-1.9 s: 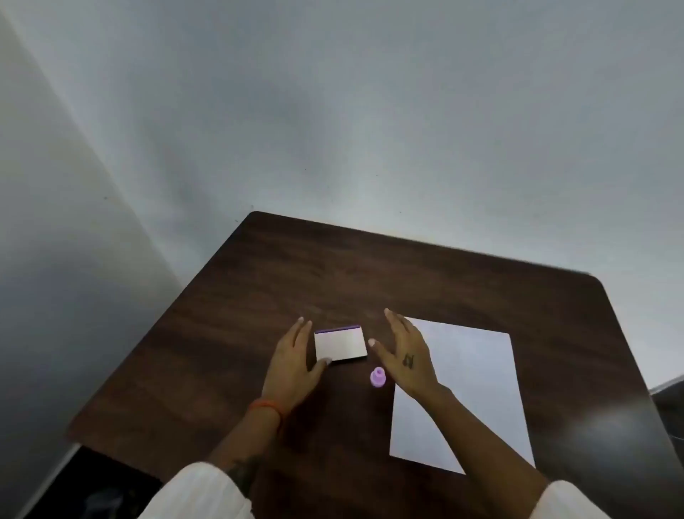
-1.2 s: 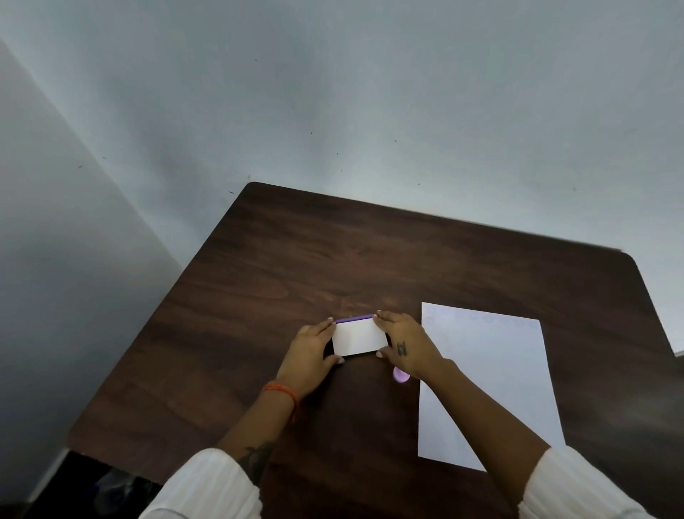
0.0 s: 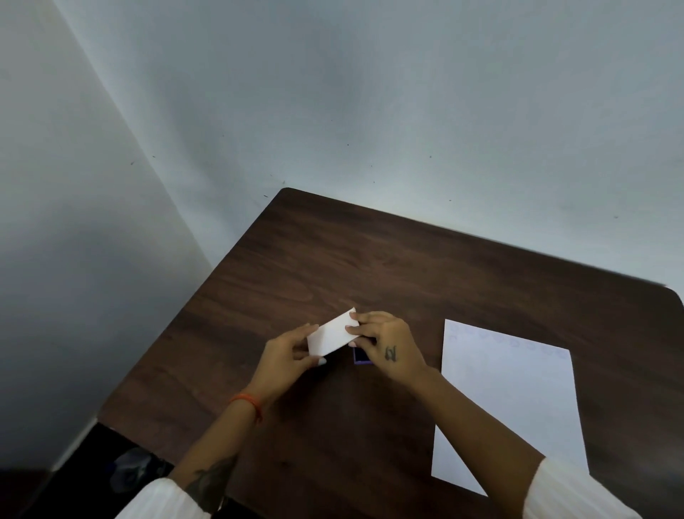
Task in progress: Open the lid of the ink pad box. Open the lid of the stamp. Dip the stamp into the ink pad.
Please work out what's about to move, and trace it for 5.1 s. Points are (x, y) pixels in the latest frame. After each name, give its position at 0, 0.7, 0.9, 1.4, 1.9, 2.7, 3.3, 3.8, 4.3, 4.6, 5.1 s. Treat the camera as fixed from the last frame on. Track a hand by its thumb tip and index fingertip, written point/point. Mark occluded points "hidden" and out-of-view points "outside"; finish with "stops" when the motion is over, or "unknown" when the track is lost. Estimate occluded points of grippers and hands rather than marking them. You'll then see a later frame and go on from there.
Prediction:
white ink pad lid: (332, 333) (313, 353) (306, 353) stops
small pink stamp: (421, 387) (421, 387) (421, 387) (421, 387) (423, 385) (427, 383) (422, 386) (440, 386) (439, 387) (393, 352) (363, 349)
left hand: (324, 358)/(315, 321) (303, 374)/(295, 336) (314, 364)/(306, 324) (408, 401)/(403, 353) (417, 392)/(420, 378) (420, 388)/(419, 371) (417, 391)/(414, 375) (417, 397)/(417, 380) (388, 381)/(378, 347) (365, 367)/(344, 316) (367, 362)/(353, 322)
right hand: (354, 338)/(348, 323) (338, 360)/(326, 345) (348, 345)/(337, 326) (417, 379)/(426, 363) (416, 381)/(421, 384) (421, 378)/(427, 378) (419, 380)/(424, 378) (439, 381)/(444, 375) (437, 383)/(443, 376) (395, 349)/(392, 342) (370, 361)/(359, 336)

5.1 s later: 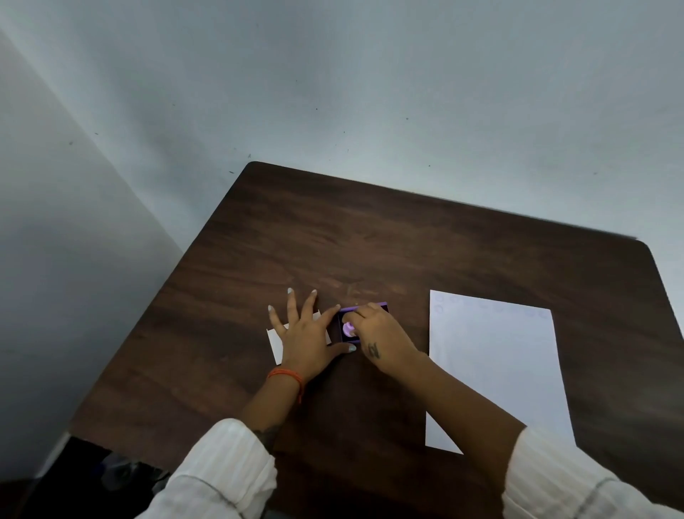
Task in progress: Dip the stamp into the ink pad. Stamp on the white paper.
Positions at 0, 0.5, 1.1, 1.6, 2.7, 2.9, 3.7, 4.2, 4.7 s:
small pink stamp: (349, 329) (349, 328) (347, 330) (347, 330) (507, 316) (485, 298) (454, 305) stops
left hand: (355, 342)/(337, 302) (355, 342)/(338, 304) (352, 342)/(337, 302) (354, 342)/(339, 303) (438, 336)/(433, 291) (439, 330)/(437, 287) (439, 333)/(437, 292) stops
right hand: (358, 340)/(344, 316) (355, 336)/(344, 315) (351, 340)/(341, 313) (349, 338)/(340, 316) (509, 315)/(504, 311) (480, 293)/(484, 290) (451, 307)/(454, 294) (449, 309)/(452, 294) (452, 316)/(452, 301)

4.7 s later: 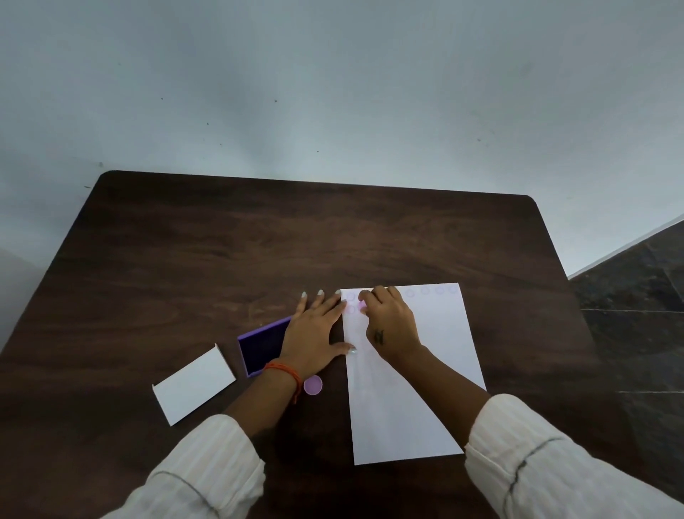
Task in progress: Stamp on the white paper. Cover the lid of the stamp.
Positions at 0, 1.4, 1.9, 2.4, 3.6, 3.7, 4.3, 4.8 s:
small pink stamp: (362, 305) (362, 377) (337, 393) (332, 405) (323, 417) (325, 413) (327, 386) (320, 379)
round pink stamp cap: (312, 384) (314, 377) (320, 384) (317, 387) (317, 394) (317, 392) (319, 373) (325, 372)
left hand: (354, 339)/(346, 293) (320, 392)/(312, 367) (323, 400)/(320, 375) (324, 406)/(319, 385) (324, 412)/(319, 394) (322, 410)/(317, 392) (316, 410)/(295, 365) (284, 412)/(270, 376)
right hand: (366, 315)/(363, 300) (365, 373)/(358, 367) (328, 381)/(332, 367) (324, 396)/(326, 374) (324, 396)/(322, 391) (323, 401)/(321, 380) (320, 379)/(328, 367) (311, 376)/(319, 363)

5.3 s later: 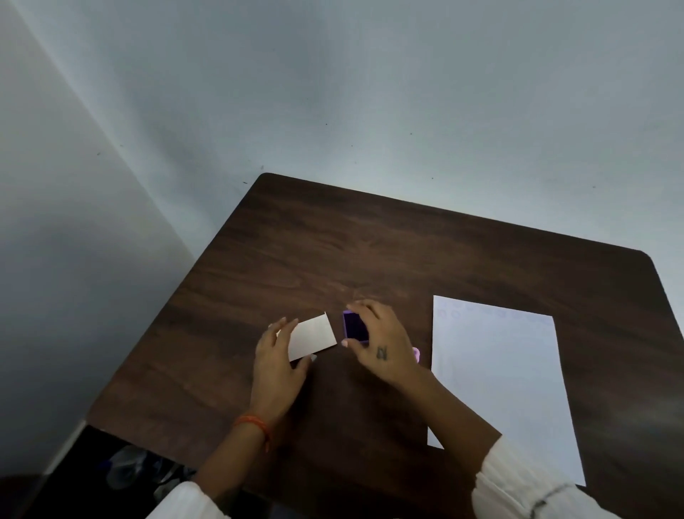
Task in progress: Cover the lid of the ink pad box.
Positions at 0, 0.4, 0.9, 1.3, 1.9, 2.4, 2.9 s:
white ink pad lid: (308, 337) (303, 341) (352, 324) (372, 326) stops
left hand: (311, 356)/(293, 316) (298, 358)/(286, 323) (339, 340)/(329, 301) (361, 340)/(351, 302) (360, 338)/(351, 302) (361, 340)/(351, 304) (358, 317)/(349, 292)
right hand: (343, 339)/(350, 301) (322, 347)/(312, 309) (364, 334)/(361, 296) (386, 338)/(383, 303) (385, 335)/(381, 303) (383, 335)/(381, 301) (381, 330)/(383, 292)

